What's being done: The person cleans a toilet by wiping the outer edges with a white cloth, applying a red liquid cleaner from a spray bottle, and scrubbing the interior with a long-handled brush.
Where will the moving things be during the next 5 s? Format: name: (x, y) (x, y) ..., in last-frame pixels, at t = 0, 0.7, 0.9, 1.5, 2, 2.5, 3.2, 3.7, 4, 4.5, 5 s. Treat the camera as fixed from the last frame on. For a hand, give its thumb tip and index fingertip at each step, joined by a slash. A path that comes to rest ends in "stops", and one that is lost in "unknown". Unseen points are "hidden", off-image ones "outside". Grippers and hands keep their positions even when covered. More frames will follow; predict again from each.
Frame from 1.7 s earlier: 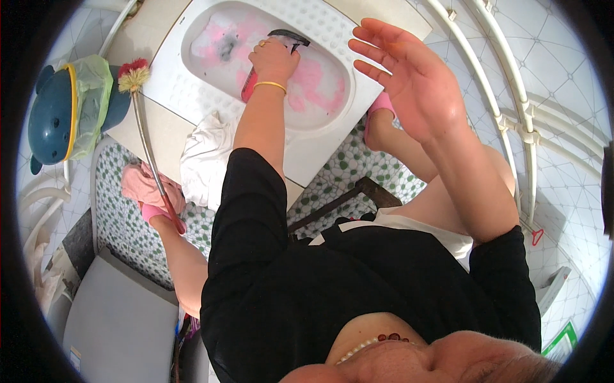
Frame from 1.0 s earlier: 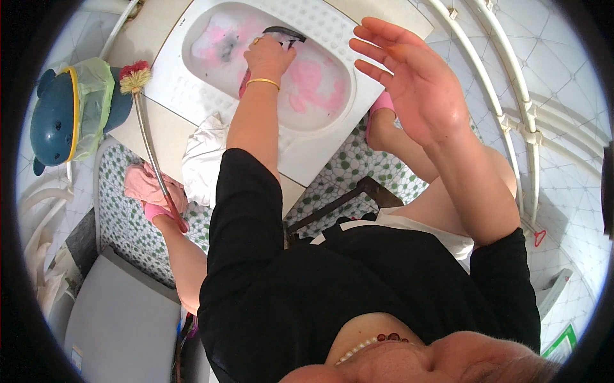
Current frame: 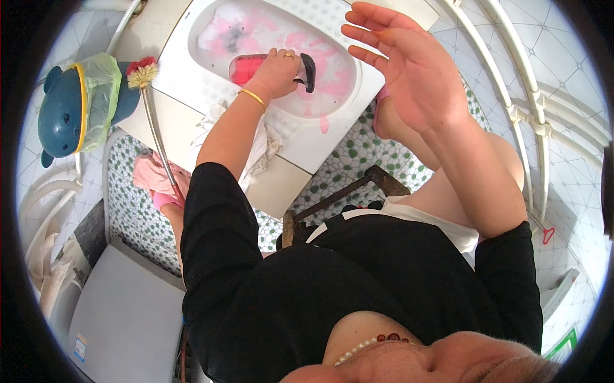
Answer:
spray bottle of red cleaner: (269, 70) (244, 64) (262, 65) (266, 48) (299, 71) (322, 73) outside outside outside outside outside
left hand: (290, 82)/(292, 66) (264, 75)/(269, 59) (284, 72)/(286, 58) (303, 41)/(267, 36) (321, 66)/(303, 61) (278, 102)/(254, 92) (229, 118)/(200, 117) (233, 129)/(203, 126) unknown
right hand: (383, 31)/(360, 14) (378, 30)/(354, 16) (378, 34)/(355, 14) (338, 71)/(326, 50) (301, 114)/(306, 60) (330, 69)/(331, 54) outside outside outside outside (174, 150)/(168, 147)

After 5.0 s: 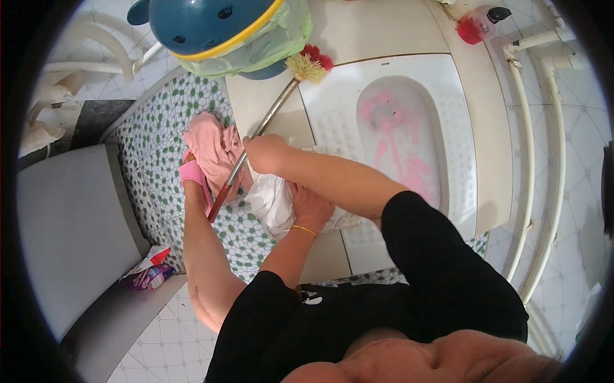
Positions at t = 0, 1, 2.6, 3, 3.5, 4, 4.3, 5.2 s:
long-handled toilet brush: (256, 137) (368, 213) (349, 214) (368, 180) (381, 186) (364, 177) (386, 213) (365, 233)
left hand: (332, 191)/(316, 166) (325, 206)/(336, 198) (350, 272)/(350, 247) (381, 225)/(377, 206) (389, 260)/(388, 221) (368, 242)/(368, 204) (383, 278)/(384, 236) (337, 295)/(342, 255)
right hand: (258, 155)/(251, 144) (397, 196)/(390, 187) (351, 185)/(368, 163) (365, 154)/(373, 139) (386, 147)/(391, 134) (371, 141)/(379, 126) (399, 174)/(401, 167) (380, 204)/(377, 205)

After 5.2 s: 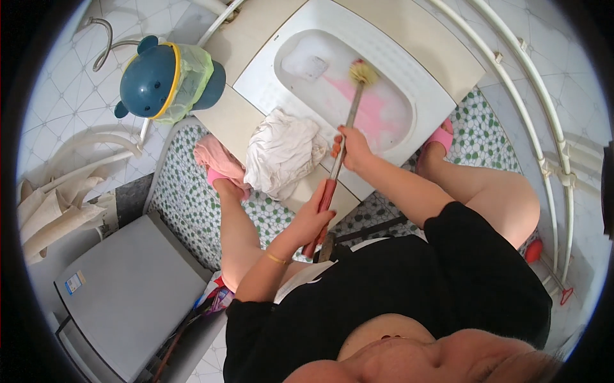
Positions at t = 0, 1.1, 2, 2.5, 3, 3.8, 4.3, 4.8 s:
long-handled toilet brush: (341, 156) (342, 174) (381, 77) (362, 97) (362, 104) (365, 97) (360, 80) (365, 73)
left hand: (331, 214)/(323, 180) (322, 235)/(321, 198) (394, 95)/(405, 91) (378, 119)/(374, 116) (388, 118)/(379, 119) (383, 109)/(372, 106) (378, 96)/(367, 92) (378, 88)/(370, 84)
right hand: (341, 129)/(341, 131) (349, 148)/(349, 151) (423, 122)/(410, 111) (414, 149)/(402, 121) (437, 150)/(414, 121) (405, 133)/(396, 116) (428, 131)/(405, 101) (427, 112)/(405, 90)

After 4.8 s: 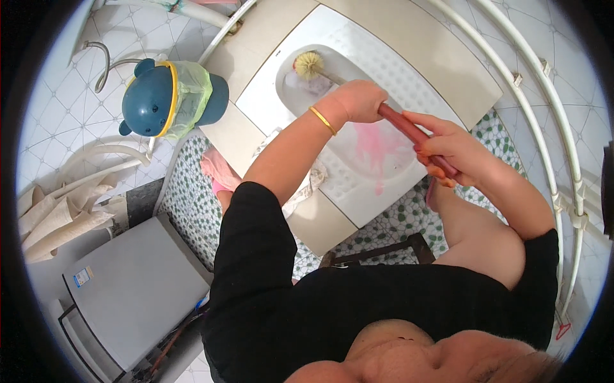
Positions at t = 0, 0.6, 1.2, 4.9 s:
long-handled toilet brush: (363, 98) (348, 115) (367, 113) (411, 88)
left hand: (380, 112)/(372, 107) (366, 133)/(357, 130) (387, 123)/(376, 119) (431, 83)/(415, 96)
right hand: (424, 151)/(405, 119) (411, 180)/(388, 140) (413, 154)/(400, 130) outside

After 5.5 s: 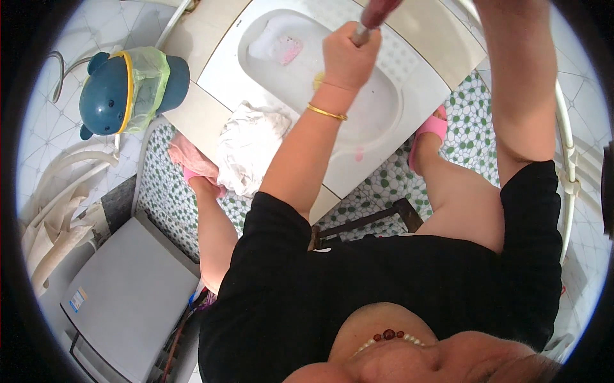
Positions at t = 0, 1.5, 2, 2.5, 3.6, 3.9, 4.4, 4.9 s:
long-handled toilet brush: (359, 36) (396, 54) (366, 35) (403, 50) (395, 79) (393, 73) (365, 58) (275, 94)
left hand: (379, 33)/(365, 46) (412, 47)/(398, 68) (388, 39)/(373, 63) (412, 48)/(398, 67) (394, 86)/(380, 82) (394, 80)/(380, 78) (362, 63)/(351, 61) (276, 87)/(279, 97)

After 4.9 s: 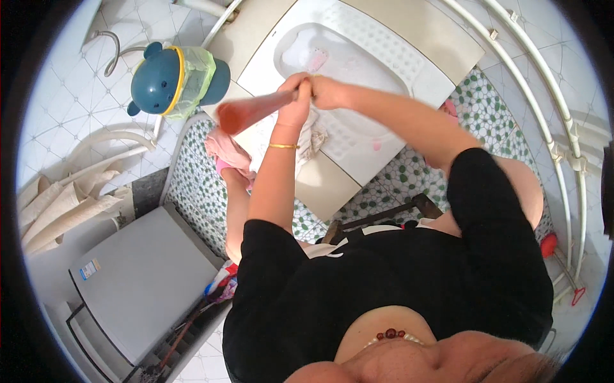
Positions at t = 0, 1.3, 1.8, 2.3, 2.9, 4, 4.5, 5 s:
long-handled toilet brush: (299, 94) (239, 114) (268, 139) (288, 141) (337, 158) (337, 146) stops
left hand: (299, 86)/(302, 95) (215, 104)/(220, 121) (234, 118)/(240, 134) (261, 129)/(268, 135) (305, 203)/(323, 185) (325, 189)/(329, 161) (330, 191)/(329, 162) (334, 191)/(329, 160)
right hand: (305, 100)/(288, 87) (245, 111)/(241, 103) (286, 140)/(284, 132) (309, 140)/(308, 133) (355, 133)/(351, 127) (345, 108)/(338, 104) (342, 109)/(333, 106) (341, 109)/(332, 106)

